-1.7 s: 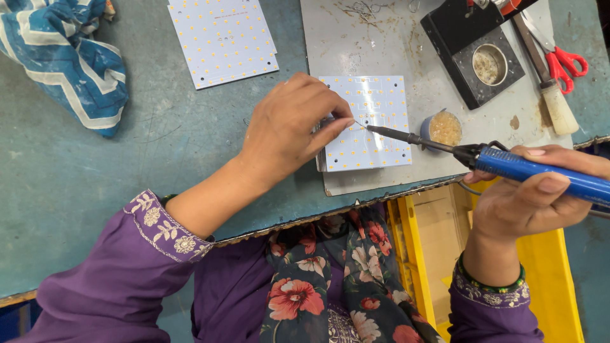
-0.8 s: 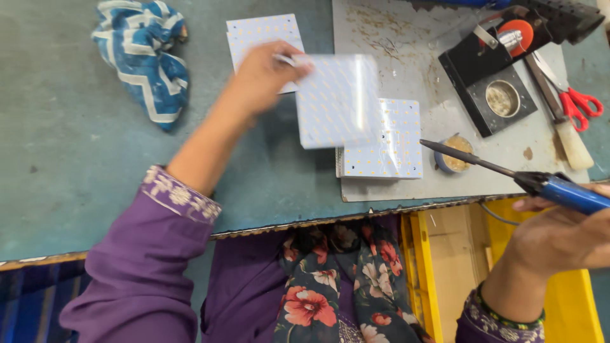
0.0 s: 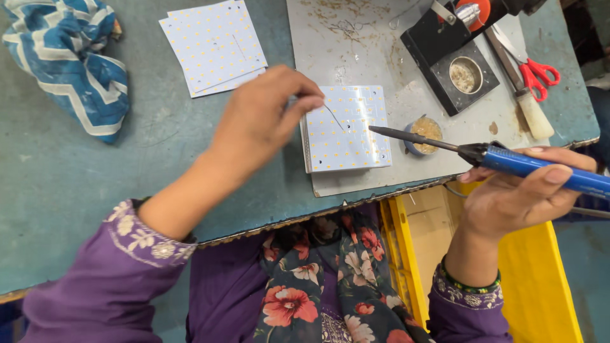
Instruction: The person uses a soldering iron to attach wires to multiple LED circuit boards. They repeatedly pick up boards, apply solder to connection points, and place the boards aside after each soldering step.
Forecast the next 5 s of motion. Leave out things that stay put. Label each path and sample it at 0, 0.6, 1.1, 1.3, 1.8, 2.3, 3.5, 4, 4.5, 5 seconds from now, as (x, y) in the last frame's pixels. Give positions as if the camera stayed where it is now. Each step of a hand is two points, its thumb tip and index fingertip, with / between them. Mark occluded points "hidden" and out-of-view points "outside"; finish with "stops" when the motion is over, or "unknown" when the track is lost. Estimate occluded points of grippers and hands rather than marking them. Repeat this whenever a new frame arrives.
blue soldering iron: (496, 158) (472, 147) (463, 144) (463, 143) (464, 143) (471, 151) (488, 159) (509, 159) (489, 151) (467, 141)
thin solder wire: (324, 105) (336, 116) (335, 116) (334, 116) (331, 108) (340, 127) (284, 93) (313, 100) (348, 109) (337, 107)
white square LED board: (348, 127) (348, 127) (348, 127) (348, 127) (348, 127) (348, 127) (341, 122) (212, 36) stops
left hand: (309, 99)/(305, 94) (333, 117)/(323, 115) (333, 117)/(321, 116) (332, 118)/(320, 115) (329, 109)/(319, 105) (337, 127)/(331, 123) (310, 103)/(291, 76) outside (342, 107)/(332, 103) (333, 109)/(321, 108)
right hand: (562, 177)/(534, 158) (533, 160)/(518, 146) (520, 155)/(512, 141) (520, 154)/(511, 139) (524, 153)/(511, 139) (530, 162)/(516, 147) (553, 180)/(531, 159) (576, 187)/(544, 165) (554, 164)/(533, 150) (523, 151)/(511, 138)

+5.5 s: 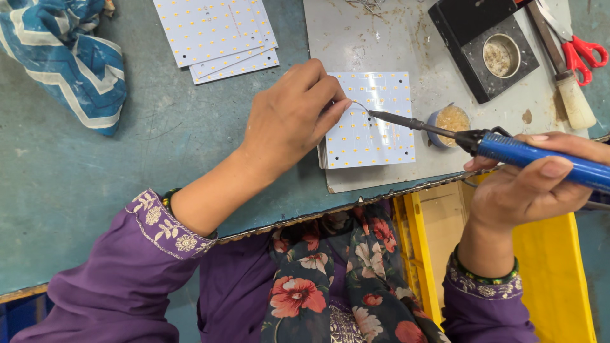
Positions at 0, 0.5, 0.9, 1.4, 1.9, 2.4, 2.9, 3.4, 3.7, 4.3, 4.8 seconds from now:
blue soldering iron: (493, 145) (517, 156) (502, 162) (495, 163) (505, 176) (491, 171) (508, 177) (582, 184) (582, 186) (581, 192) (559, 184)
thin solder wire: (350, 101) (349, 101) (356, 114) (351, 104) (305, 78) (307, 77) (307, 76) (284, 51) (287, 51) (291, 53) (322, 81)
white square LED board: (369, 119) (369, 119) (369, 119) (369, 119) (368, 123) (368, 124) (366, 125) (354, 92) (290, 33) (205, 56) (205, 56)
white square LED board: hidden hidden hidden hidden hidden hidden hidden (365, 147) (365, 147) (348, 101) (364, 120)
left hand: (347, 103)/(332, 101) (346, 102)/(331, 101) (352, 116)/(337, 112) (348, 102)/(334, 98) (336, 96)/(313, 79) (335, 102)/(316, 77) (334, 101)/(318, 74) (303, 72)/(305, 54) (225, 22)/(223, 2) (308, 75)/(295, 55) (325, 68)/(329, 72)
right hand: (560, 166)/(549, 144) (601, 181)/(568, 155) (576, 185)/(555, 161) (561, 192)/(551, 162) (573, 210)/(562, 176) (552, 203)/(544, 169) (584, 212)/(572, 171) outside/(588, 192) outside/(593, 194) outside/(609, 199) outside/(587, 192)

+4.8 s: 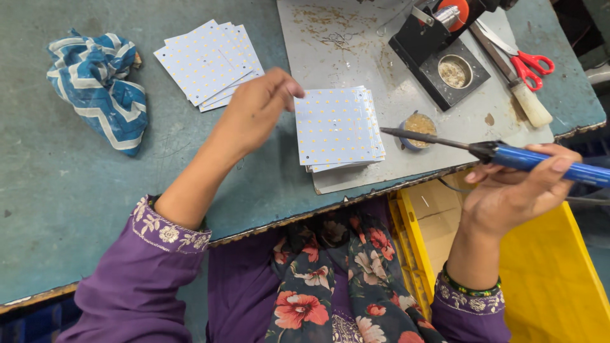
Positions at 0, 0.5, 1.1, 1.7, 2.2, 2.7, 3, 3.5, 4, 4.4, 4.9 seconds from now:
blue soldering iron: (506, 155) (446, 137) (430, 131) (465, 132) (440, 138) (432, 141) (429, 142) (437, 132) (433, 132) (484, 132) (522, 152)
thin solder wire: (296, 99) (324, 118) (320, 119) (309, 102) (320, 128) (320, 127) (318, 125) (318, 126) (319, 126) (289, 105) hidden
white square LED board: (335, 126) (337, 131) (337, 131) (337, 131) (337, 131) (337, 131) (337, 131) (337, 131) (337, 131) (334, 133) (265, 86)
left hand: (294, 86)/(298, 91) (324, 122)/(315, 118) (319, 122)/(307, 118) (307, 106)/(307, 100) (315, 130)/(304, 125) (317, 129)/(305, 123) (314, 127)/(303, 121) (315, 127)/(304, 123) (316, 125)/(305, 119) (306, 113)/(288, 103) (232, 72)/(228, 75)
right hand: (564, 169)/(533, 160) (496, 144)/(491, 130) (479, 135)/(470, 122) (524, 146)/(496, 123) (494, 143)/(480, 131) (480, 147)/(472, 131) (476, 147)/(470, 132) (486, 138)/(477, 125) (480, 139)/(474, 125) (545, 150)/(508, 129) (586, 172)/(550, 154)

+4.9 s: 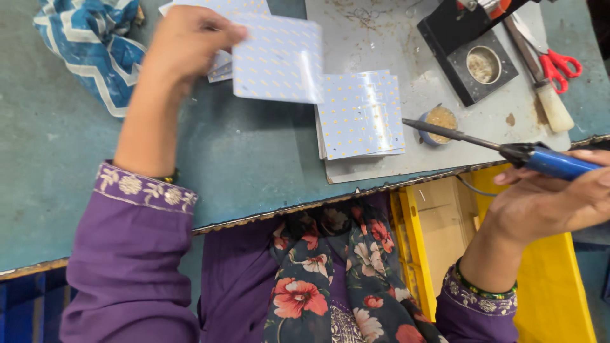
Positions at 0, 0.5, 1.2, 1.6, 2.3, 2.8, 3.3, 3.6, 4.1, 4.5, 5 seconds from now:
blue soldering iron: (539, 159) (485, 136) (448, 125) (441, 121) (443, 119) (448, 131) (441, 133) (454, 133) (445, 133) (467, 137) outside
thin solder wire: hidden hidden (344, 103) (342, 102) (329, 96) (340, 112) (340, 113) (304, 62) (306, 74) (309, 74) outside
white square LED board: (277, 59) (220, 42) (220, 42) (220, 42) (220, 42) (220, 42) (220, 42) (220, 42) (220, 42) (220, 42) hidden
white square LED board: (358, 114) (358, 114) (358, 114) (358, 114) (358, 114) (358, 114) (358, 114) (358, 114) (352, 117) (353, 118) (246, 34)
left hand: (245, 37)/(239, 41) (317, 83)/(324, 77) (340, 105)/(333, 94) (338, 104)/(329, 93) (324, 97)/(318, 89) (335, 112)/(324, 104) (336, 112)/(325, 103) (324, 75)/(308, 62) (325, 87)/(309, 79) (325, 86)/(313, 78) (191, 15)/(186, 7)
right hand: (604, 186)/(565, 164) (546, 145)/(523, 136) (507, 136)/(503, 125) (499, 135)/(497, 122) (507, 130)/(502, 119) (512, 144)/(506, 131) (503, 147)/(500, 132) (520, 148)/(511, 134) (508, 145)/(506, 130) (540, 153)/(526, 137) outside

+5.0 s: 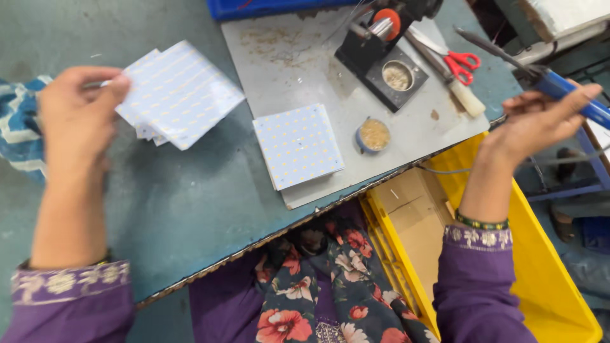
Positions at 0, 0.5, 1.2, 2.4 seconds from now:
blue soldering iron: (551, 84) (497, 37) (485, 29) hidden
thin solder wire: (97, 84) (94, 92) (233, 150) (233, 150)
white square LED board: (180, 94) (165, 102) stops
left hand: (126, 90)/(120, 84) (107, 96)/(98, 94) (208, 167)/(147, 127) (130, 337)/(135, 291)
right hand: (594, 91)/(561, 87) (537, 28)/(518, 27) (496, 118)/(480, 115) unknown

